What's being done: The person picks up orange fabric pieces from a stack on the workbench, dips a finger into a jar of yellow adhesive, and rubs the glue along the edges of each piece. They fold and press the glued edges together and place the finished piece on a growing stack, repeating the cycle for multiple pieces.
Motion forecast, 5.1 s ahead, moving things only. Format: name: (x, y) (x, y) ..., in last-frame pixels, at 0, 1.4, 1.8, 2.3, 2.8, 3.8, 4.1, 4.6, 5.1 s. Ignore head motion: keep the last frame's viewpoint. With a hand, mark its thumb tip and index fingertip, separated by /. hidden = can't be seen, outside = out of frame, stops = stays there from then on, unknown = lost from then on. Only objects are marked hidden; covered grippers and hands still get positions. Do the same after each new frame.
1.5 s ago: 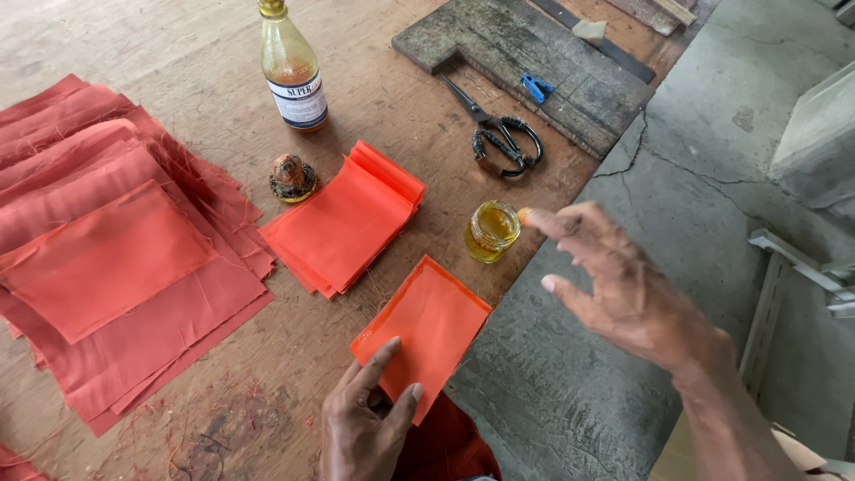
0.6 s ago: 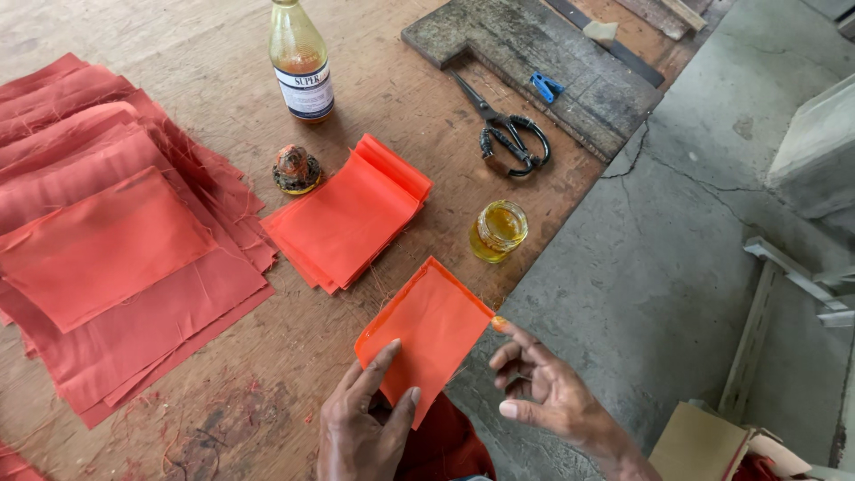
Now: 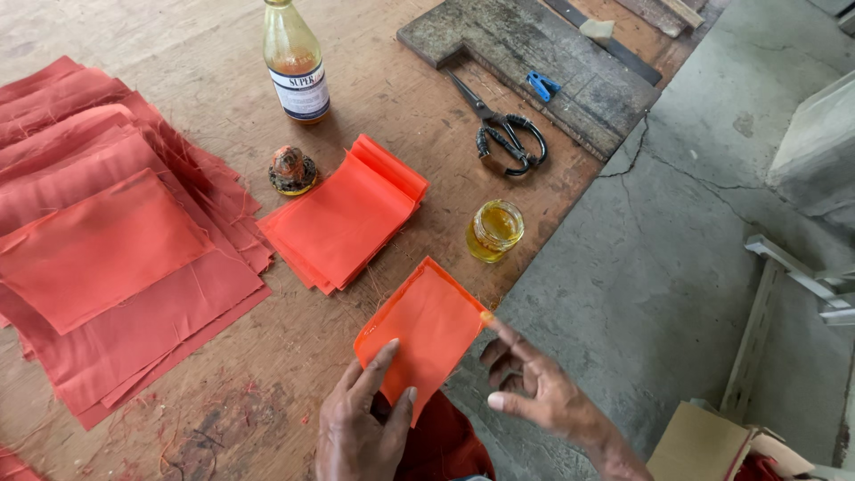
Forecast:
left hand: (407, 394)/(390, 334) (387, 302)/(375, 328) (407, 321)/(393, 312) (411, 286)/(394, 248) (423, 267)/(410, 236) (424, 267)/(414, 235) (423, 273)/(412, 241) (445, 281)/(431, 238) (448, 305)/(442, 292)
right hand: (495, 414)/(481, 345) (469, 455)/(428, 401) (424, 467)/(410, 413) (532, 375)/(495, 320) (528, 280)/(507, 225) (630, 272)/(662, 214) (500, 379)/(490, 310) (480, 432)/(450, 375) (443, 448)/(414, 418)

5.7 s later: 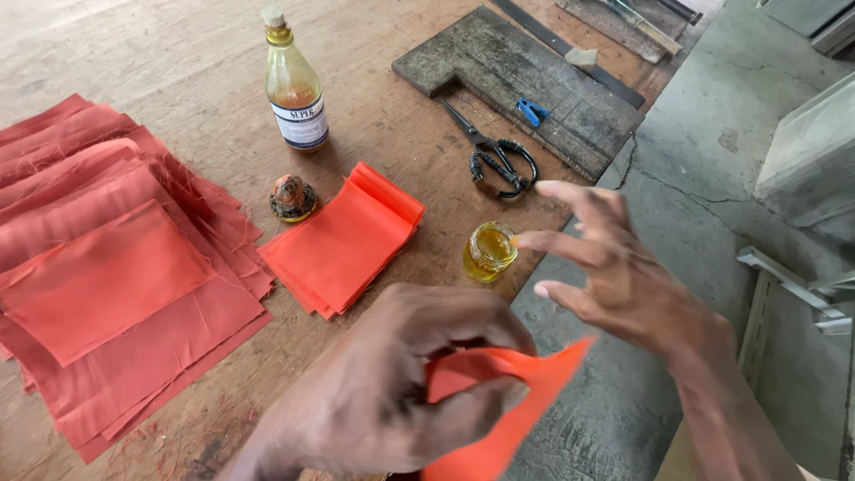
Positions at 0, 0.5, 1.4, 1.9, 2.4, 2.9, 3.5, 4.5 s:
small orange fabric piece: (497, 401) (436, 359) (434, 359) (434, 359) (433, 359) (413, 348) (409, 347) (401, 350)
left hand: (477, 396)/(489, 367) (411, 317)/(399, 313) (411, 319)/(406, 318) (410, 320)/(404, 317) (409, 318)/(407, 316) (388, 311)/(382, 304) (383, 316)/(377, 311) (366, 313)/(360, 311)
right hand: (533, 298)/(514, 247) (527, 267)/(490, 255) (529, 276)/(507, 253) (512, 284)/(508, 269) (543, 279)/(522, 258) (541, 403)/(535, 333) (482, 443)/(482, 357) (465, 472)/(431, 413)

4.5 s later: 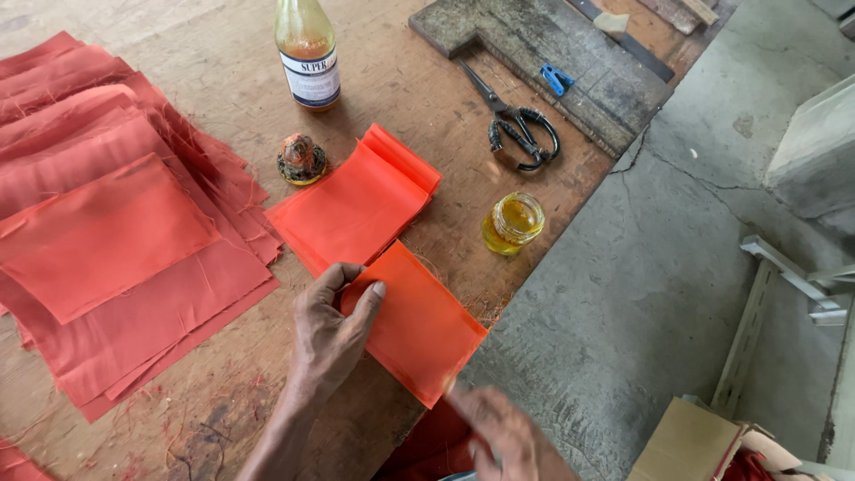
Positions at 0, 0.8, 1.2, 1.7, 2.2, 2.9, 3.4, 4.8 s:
small orange fabric piece: (414, 322) (413, 323) (415, 325) (415, 325) (417, 325) (414, 325) (415, 324) (464, 310)
left hand: (379, 283)/(372, 280) (380, 286)/(374, 283) (381, 287)/(372, 282) (382, 288)/(373, 280) (382, 287)/(373, 281) (381, 287)/(373, 282) (379, 286)/(370, 281) (432, 327)/(451, 292)
right hand: (471, 443)/(440, 385) (556, 238)/(523, 227) (527, 261)/(515, 232) (531, 257)/(523, 226) (600, 204)/(571, 162) (497, 416)/(482, 343) (498, 429)/(460, 373) (520, 374)/(415, 401)

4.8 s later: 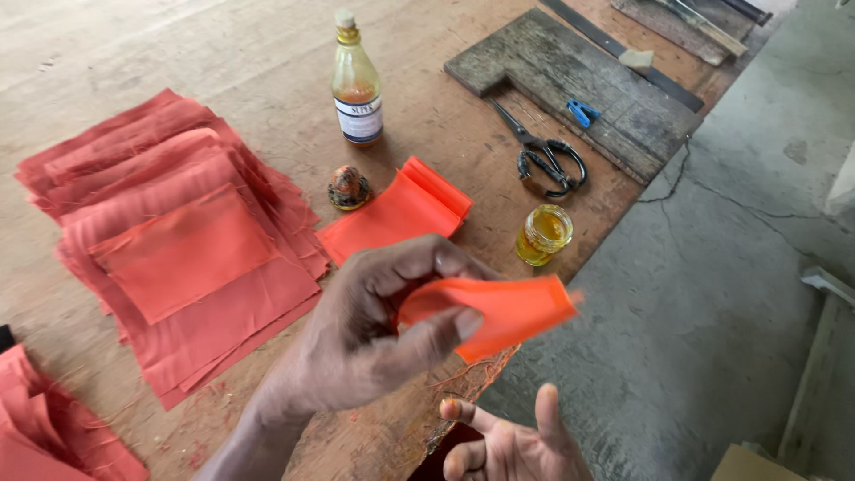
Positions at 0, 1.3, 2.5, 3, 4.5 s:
small orange fabric piece: (492, 314) (448, 347) (460, 379) (380, 427) (313, 426)
red fabric panel with black zipper: hidden outside (304, 446) (313, 442) (313, 442)
left hand: (463, 327)/(480, 299) outside (341, 450)/(320, 410) (262, 433)/(331, 423) (246, 468)/(233, 431)
right hand: (549, 390)/(447, 414) (485, 362)/(468, 259) (486, 405)/(487, 286) (431, 424)/(422, 295) (361, 399)/(373, 320)

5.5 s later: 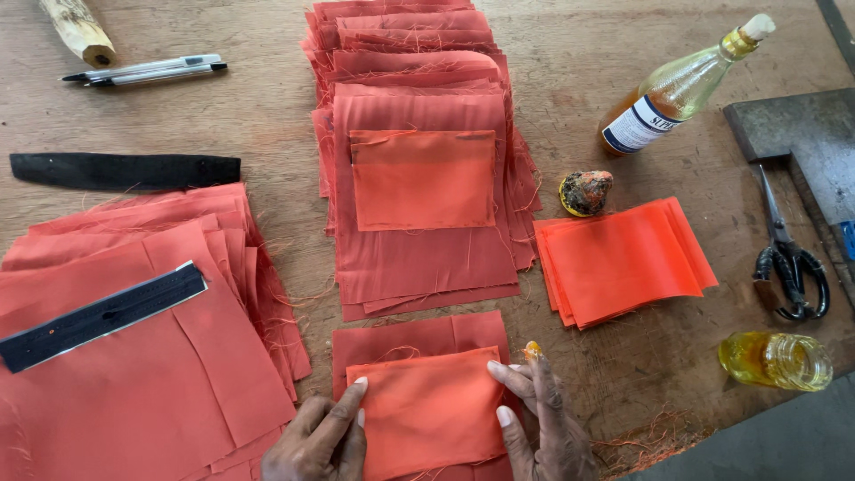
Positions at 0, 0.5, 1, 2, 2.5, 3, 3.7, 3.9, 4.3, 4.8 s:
left hand: (356, 415)/(360, 380) (355, 416)/(361, 375) (362, 413)/(363, 371) (368, 464)/(359, 368) (367, 471)/(357, 366) (367, 470)/(356, 368) (354, 465)/(348, 359) (319, 438)/(313, 377) outside/(492, 434) outside/(510, 443)
right hand: (504, 409)/(542, 347) (505, 405)/(540, 345) (510, 398)/(536, 338) (505, 446)/(516, 341) (519, 463)/(520, 353) outside/(521, 372) (513, 453)/(507, 347) (512, 453)/(509, 347) (509, 450)/(507, 350) (521, 329)/(521, 268)

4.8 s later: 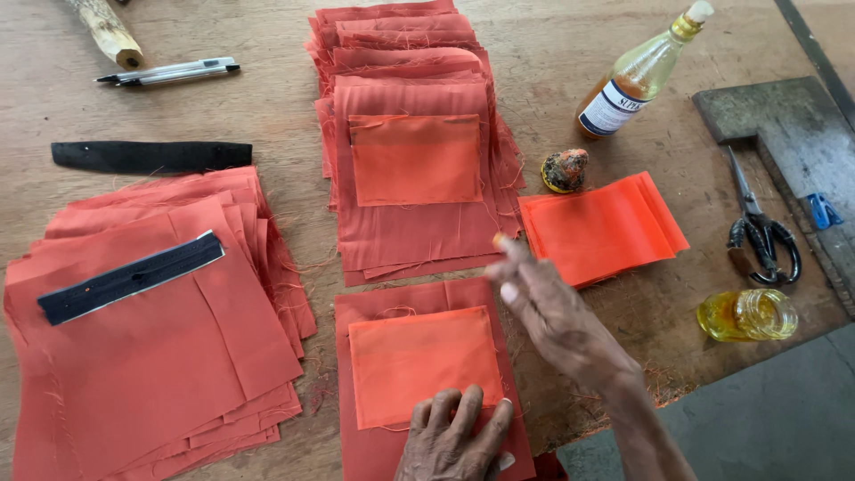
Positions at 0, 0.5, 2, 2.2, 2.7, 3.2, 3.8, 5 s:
left hand: (509, 461)/(505, 404) (517, 454)/(508, 403) (503, 435)/(516, 403) (474, 449)/(479, 401) (452, 405)/(446, 382) (402, 362)/(406, 340) (453, 349)/(433, 277) (391, 433)/(389, 428)
right hand: (507, 286)/(507, 233) (426, 224)/(449, 156) (429, 225)/(453, 147) (449, 291)/(480, 224) (473, 308)/(492, 248) (515, 397)/(508, 352) (522, 397)/(514, 351) (476, 358)/(439, 357)

